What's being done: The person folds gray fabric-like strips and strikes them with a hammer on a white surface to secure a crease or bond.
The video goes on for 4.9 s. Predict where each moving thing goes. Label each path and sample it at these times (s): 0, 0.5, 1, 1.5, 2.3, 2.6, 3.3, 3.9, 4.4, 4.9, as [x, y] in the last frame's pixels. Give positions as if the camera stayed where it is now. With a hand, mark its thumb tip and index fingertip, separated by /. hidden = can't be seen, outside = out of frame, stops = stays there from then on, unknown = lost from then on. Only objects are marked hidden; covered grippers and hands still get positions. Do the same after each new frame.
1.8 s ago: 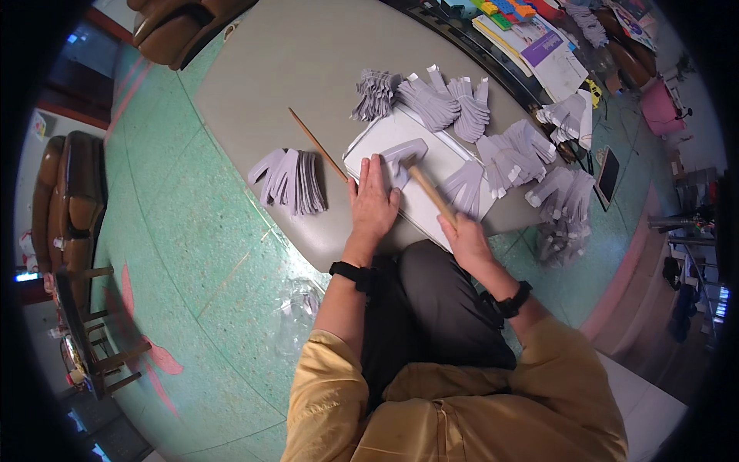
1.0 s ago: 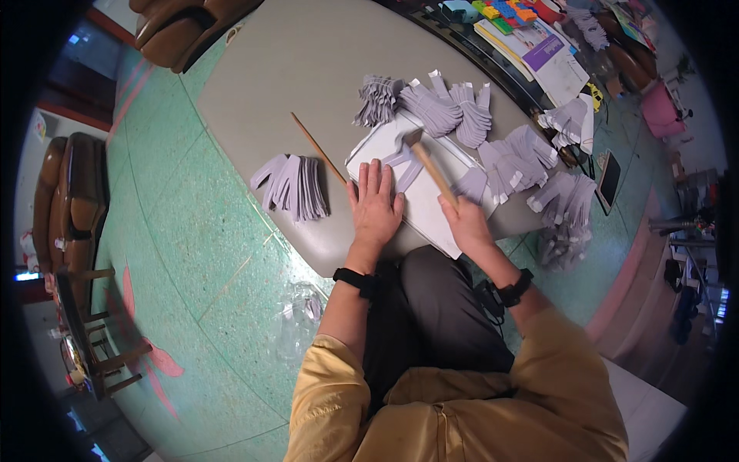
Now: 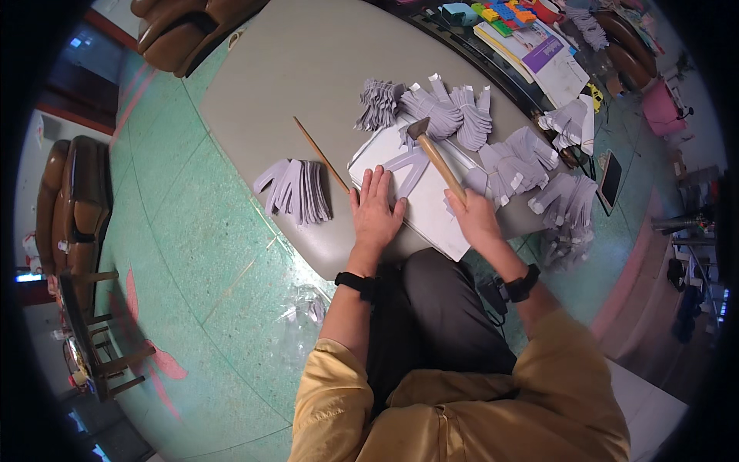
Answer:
wooden-handled hammer: [442, 165] [443, 179] [437, 202] [525, 204] [504, 205] [497, 205] [489, 209] [492, 214] [473, 185] [463, 179]
gray V-shaped fabric strip: [410, 165] [410, 165] [410, 165] [439, 172] [465, 192] stops
gray V-shaped fabric strip: hidden hidden hidden hidden [277, 178] [274, 179] [367, 199] [371, 187] [436, 164] [428, 168]
left hand: [403, 199]/[387, 170] [399, 201]/[389, 171] [388, 194]/[389, 168] [417, 183]/[411, 179] [277, 207]/[270, 195] [282, 204]/[272, 195] [366, 230]/[351, 217] [366, 213]/[360, 200] [415, 180]/[406, 155] [415, 184]/[403, 159]
right hand: [448, 194]/[458, 204] [453, 208]/[465, 219] [449, 227]/[462, 233] [520, 233]/[520, 248] [502, 232]/[507, 247] [499, 233]/[504, 249] [492, 241]/[497, 256] [493, 243]/[497, 256] [481, 211]/[485, 225] [464, 209]/[472, 219]

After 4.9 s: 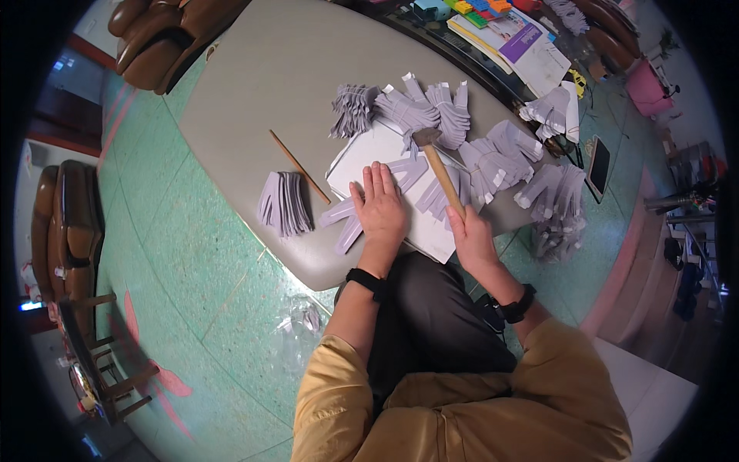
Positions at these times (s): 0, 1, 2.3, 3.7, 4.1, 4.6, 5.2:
wooden-handled hammer: [445, 179] [438, 193] [418, 182] [446, 192] [433, 212] [443, 189] [417, 191]
right hand: [447, 210]/[457, 220] [446, 225]/[458, 233] [425, 211]/[438, 219] [455, 219]/[465, 226] [445, 235]/[458, 243] [449, 218]/[459, 227] [427, 213]/[440, 221]

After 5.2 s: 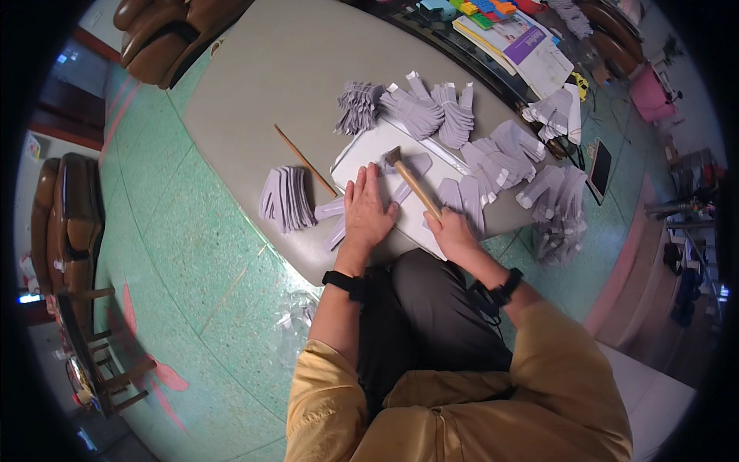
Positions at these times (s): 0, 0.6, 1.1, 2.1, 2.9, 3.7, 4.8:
wooden-handled hammer: [417, 188] [445, 177] [456, 189] [443, 194] [509, 219] [508, 228] [504, 224]
gray V-shaped fabric strip: [413, 169] [413, 169] [413, 169] [413, 169] [440, 196] [445, 212] [466, 208]
right hand: [427, 210]/[439, 218] [451, 202]/[463, 210] [462, 214]/[473, 222] [449, 224]/[461, 233] [508, 245]/[510, 255] [506, 253]/[507, 263] [502, 249]/[503, 264]

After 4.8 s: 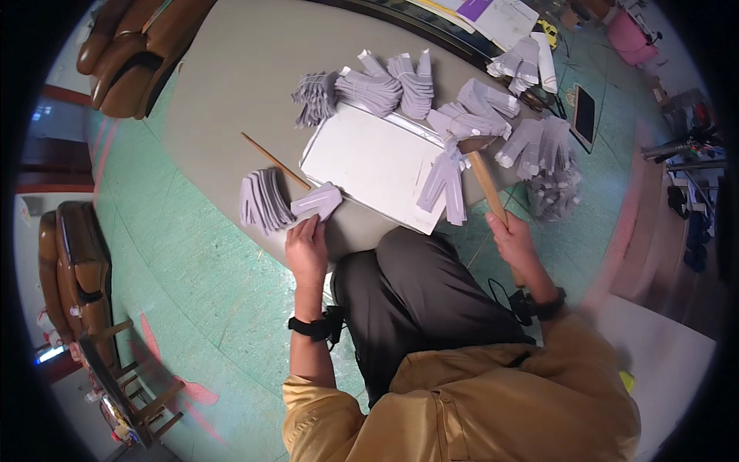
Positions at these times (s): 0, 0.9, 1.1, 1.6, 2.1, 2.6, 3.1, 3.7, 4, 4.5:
wooden-handled hammer: [488, 188] [488, 173] [499, 172] [464, 180] [419, 158] [409, 165] [394, 166] [414, 158] [422, 157] [450, 129]
gray V-shaped fabric strip: [318, 202] [402, 154] [398, 149] [375, 149] stops
left hand: [320, 226]/[316, 216] [387, 179]/[379, 151] [388, 177]/[378, 153] [374, 176]/[355, 152] [383, 177]/[362, 152] [380, 178]/[354, 156] [380, 179]/[345, 155] [379, 180]/[352, 155] [389, 188]/[369, 161] [455, 209]/[458, 191]
right hand: [490, 215]/[494, 230] [490, 208]/[496, 221] [499, 203]/[504, 218] [473, 219]/[476, 224] [436, 187]/[449, 185] [428, 193]/[442, 193] [409, 190]/[425, 193] [425, 182]/[440, 183] [432, 180]/[445, 186] [464, 157]/[474, 170]

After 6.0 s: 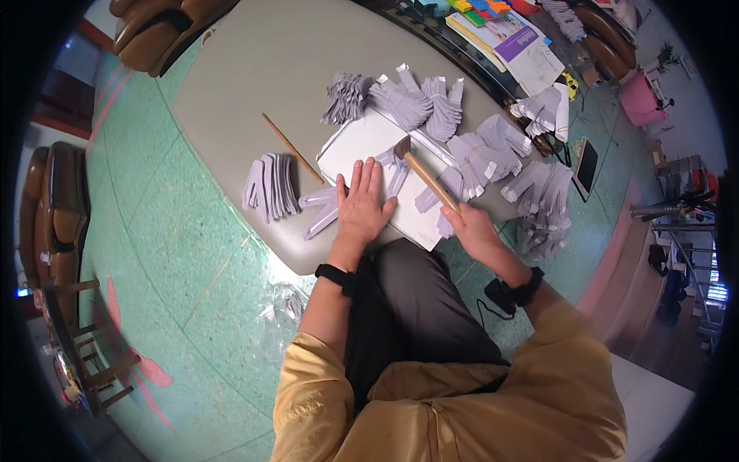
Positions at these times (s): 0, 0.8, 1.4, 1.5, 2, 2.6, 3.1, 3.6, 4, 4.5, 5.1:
wooden-handled hammer: [432, 182] [430, 196] [413, 173] [416, 177] [438, 166] [438, 182] [431, 203] [486, 204] [491, 208] stops
gray V-shaped fabric strip: [394, 167] [394, 167] [394, 167] [394, 167] [394, 167] [394, 167] [394, 167] [400, 160] [452, 192] hidden hidden
small stack of gray fabric strips: [445, 194] [445, 194] [445, 194] [445, 194] [445, 194] [445, 194] [445, 194] [445, 194] [445, 194] [460, 210] [414, 193]
left hand: [394, 197]/[375, 163] [392, 200]/[375, 162] [392, 202]/[369, 165] [392, 202]/[368, 165] [391, 202]/[373, 169] [391, 202]/[373, 170] [379, 203]/[372, 170] [379, 167]/[371, 162] [437, 204]/[424, 198] [444, 197]/[439, 196] [410, 200]/[399, 195]
right hand: [445, 211]/[457, 221] [444, 227]/[457, 232] [425, 206]/[439, 215] [425, 203]/[438, 213] [444, 195]/[455, 205] [445, 209]/[456, 220] [440, 234]/[454, 241] [483, 235]/[491, 241] [485, 238]/[490, 247] stops

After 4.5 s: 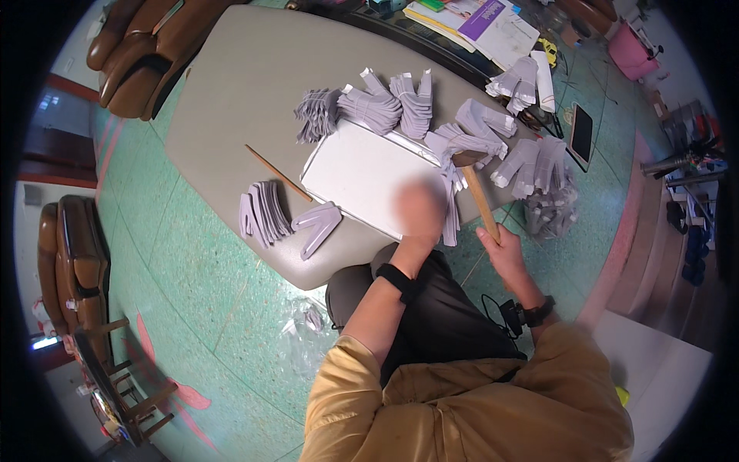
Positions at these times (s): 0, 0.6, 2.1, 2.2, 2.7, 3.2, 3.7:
wooden-handled hammer: [480, 201] [481, 199] [449, 190] [448, 189] [441, 183] [412, 195] [422, 215]
gray V-shaped fabric strip: hidden hidden [392, 181] [397, 178] [394, 191] [391, 258] [421, 308]
small stack of gray fabric strips: [443, 207] [387, 201] [349, 241] stops
left hand: [434, 194]/[429, 193] [392, 206]/[383, 201] [376, 196]/[370, 180] [383, 194]/[376, 172] [382, 191]/[376, 185] [383, 267]/[386, 256] [414, 300]/[414, 300]
right hand: [479, 231]/[487, 238] [480, 231]/[489, 241] [455, 222]/[465, 231] [454, 223]/[465, 232] [455, 217]/[464, 218] [431, 220]/[434, 208] [427, 297]/[431, 297]

